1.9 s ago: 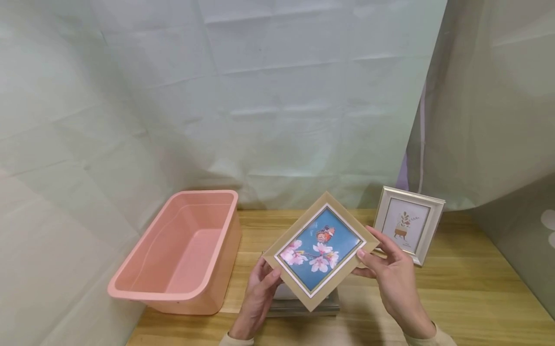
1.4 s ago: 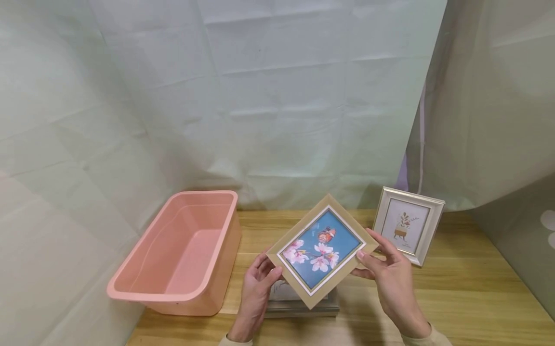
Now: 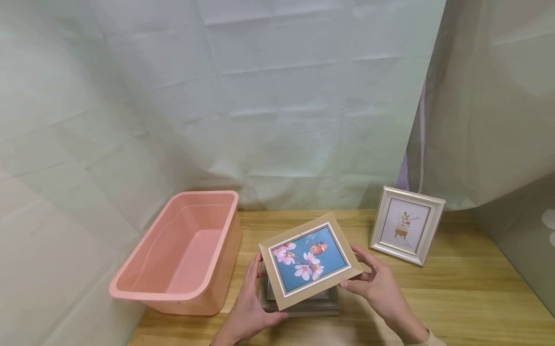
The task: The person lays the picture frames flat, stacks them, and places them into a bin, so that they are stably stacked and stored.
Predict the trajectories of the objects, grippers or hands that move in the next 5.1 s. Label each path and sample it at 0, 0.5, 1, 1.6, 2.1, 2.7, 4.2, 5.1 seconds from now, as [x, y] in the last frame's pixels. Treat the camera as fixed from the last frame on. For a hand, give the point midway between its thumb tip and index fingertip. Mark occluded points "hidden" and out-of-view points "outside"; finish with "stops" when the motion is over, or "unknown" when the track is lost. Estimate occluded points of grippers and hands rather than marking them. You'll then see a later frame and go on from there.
tan picture frame with blue flower print: [309, 260] [308, 265] [304, 270] [301, 273] stops
right hand: [337, 264] [332, 271] [326, 280] [321, 286] [317, 288] [316, 289] [318, 289] [399, 247]

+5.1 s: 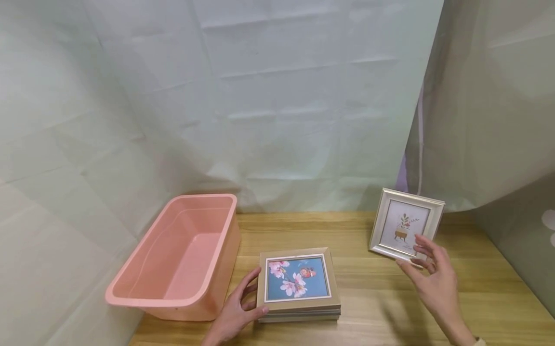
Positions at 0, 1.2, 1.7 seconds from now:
right hand: [398, 250] [426, 203] [420, 207]

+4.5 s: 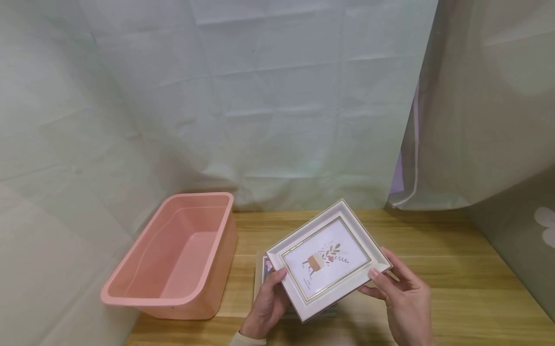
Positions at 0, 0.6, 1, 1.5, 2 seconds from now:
silver picture frame with deer print: [327, 259] [330, 256] [332, 257] [323, 259] [311, 271]
left hand: [281, 262] [278, 257] [275, 261] [268, 265] [265, 286]
right hand: [366, 260] [367, 259] [367, 259] [357, 265] [343, 279]

